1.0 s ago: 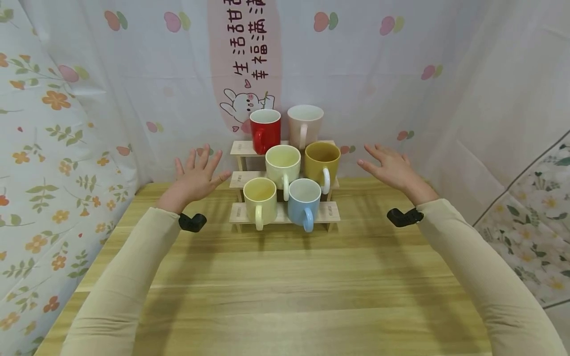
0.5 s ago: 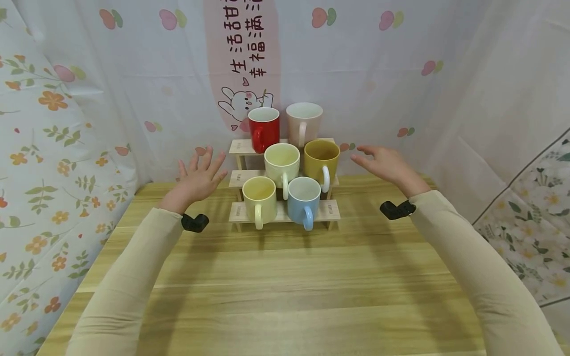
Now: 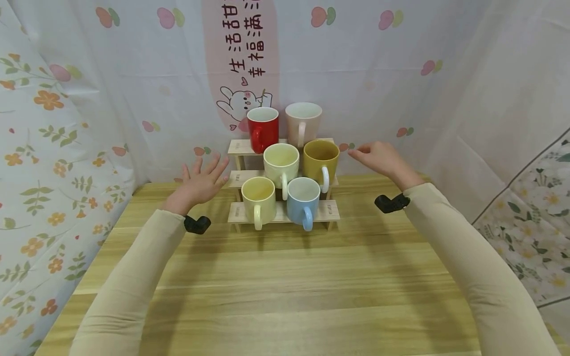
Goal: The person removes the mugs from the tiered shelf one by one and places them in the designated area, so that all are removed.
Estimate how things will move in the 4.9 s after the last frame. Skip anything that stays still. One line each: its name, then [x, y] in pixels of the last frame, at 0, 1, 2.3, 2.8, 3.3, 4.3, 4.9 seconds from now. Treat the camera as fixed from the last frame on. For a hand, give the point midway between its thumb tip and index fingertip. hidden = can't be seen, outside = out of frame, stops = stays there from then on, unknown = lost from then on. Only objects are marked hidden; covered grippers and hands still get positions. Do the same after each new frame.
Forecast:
pale pink mug: [304, 122] [304, 122] [304, 122] [302, 122] [302, 122] [306, 117] [322, 102]
left hand: [230, 167] [237, 185] [238, 185] unknown
right hand: [355, 151] [346, 148] [321, 136] [306, 137] [301, 137] [308, 126] [326, 113]

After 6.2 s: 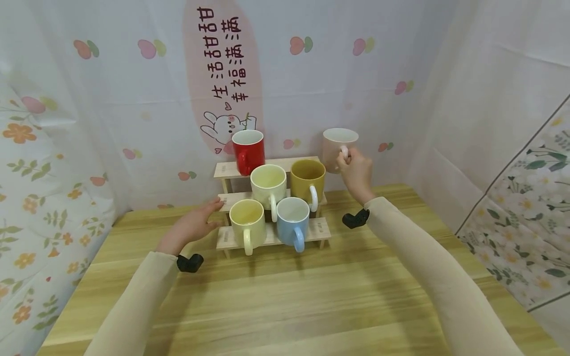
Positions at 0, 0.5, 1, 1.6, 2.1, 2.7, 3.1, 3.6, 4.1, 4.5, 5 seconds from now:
pale pink mug: [339, 148] [338, 164] [334, 175] [332, 179] stops
right hand: [347, 157] [346, 173] [341, 179] [340, 186] [341, 190] [339, 195] [339, 193] [343, 185] [344, 176] [343, 167] [333, 157]

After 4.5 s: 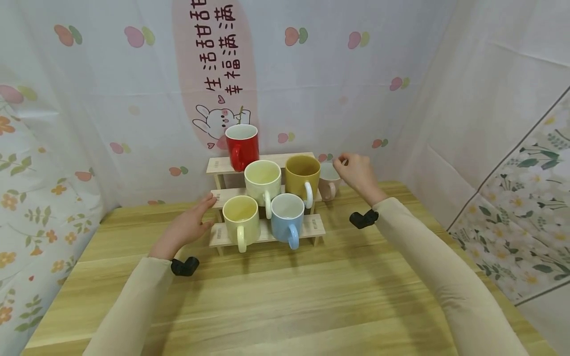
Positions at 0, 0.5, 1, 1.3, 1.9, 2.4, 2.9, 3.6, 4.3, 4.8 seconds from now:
red mug: [242, 146] [242, 146] [242, 146] [242, 146] [242, 146] [242, 146] [241, 147] [238, 147] [239, 132] [268, 119]
right hand: [339, 163] [329, 153] [309, 148] [296, 145] [273, 144] [248, 152] [236, 158] [237, 156] [251, 142] [282, 128]

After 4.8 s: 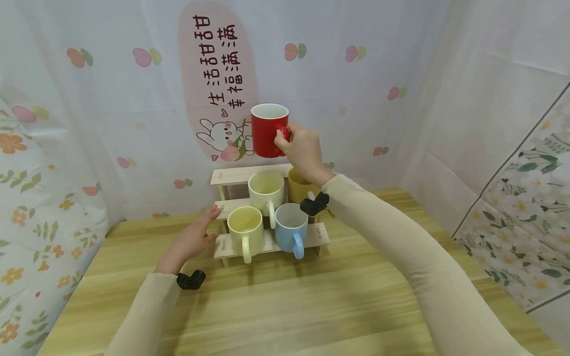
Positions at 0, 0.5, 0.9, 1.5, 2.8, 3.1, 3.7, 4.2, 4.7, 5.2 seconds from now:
red mug: [270, 130] [301, 130] [330, 131] [365, 142] [365, 178] [362, 186] [358, 188] [359, 190] [361, 193] [365, 188]
right hand: [283, 138] [317, 136] [343, 138] [378, 150] [376, 184] [374, 191] [369, 195] [365, 202] stops

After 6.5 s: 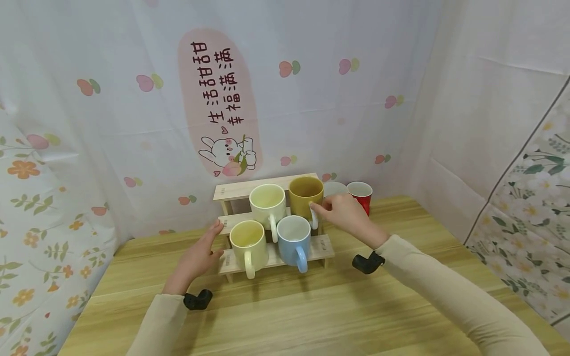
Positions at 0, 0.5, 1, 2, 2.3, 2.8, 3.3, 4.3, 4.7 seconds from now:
mustard mug with white handle: [306, 197] [307, 197] [309, 197] [328, 195] [344, 189] [384, 179] [389, 190] [382, 197] [382, 196]
right hand: [322, 213] [317, 217] [331, 213] [350, 207] [366, 202] [402, 194] [406, 203] [396, 209] [392, 209]

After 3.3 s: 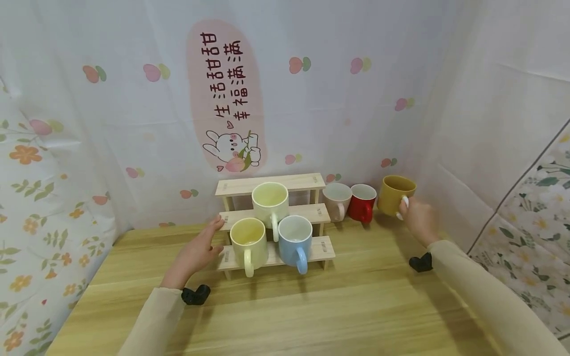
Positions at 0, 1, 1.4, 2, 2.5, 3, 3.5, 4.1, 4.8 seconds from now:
right hand: [412, 209] [400, 213] [396, 214] [407, 208] [397, 206] [376, 205] [351, 211] [310, 215] [277, 226]

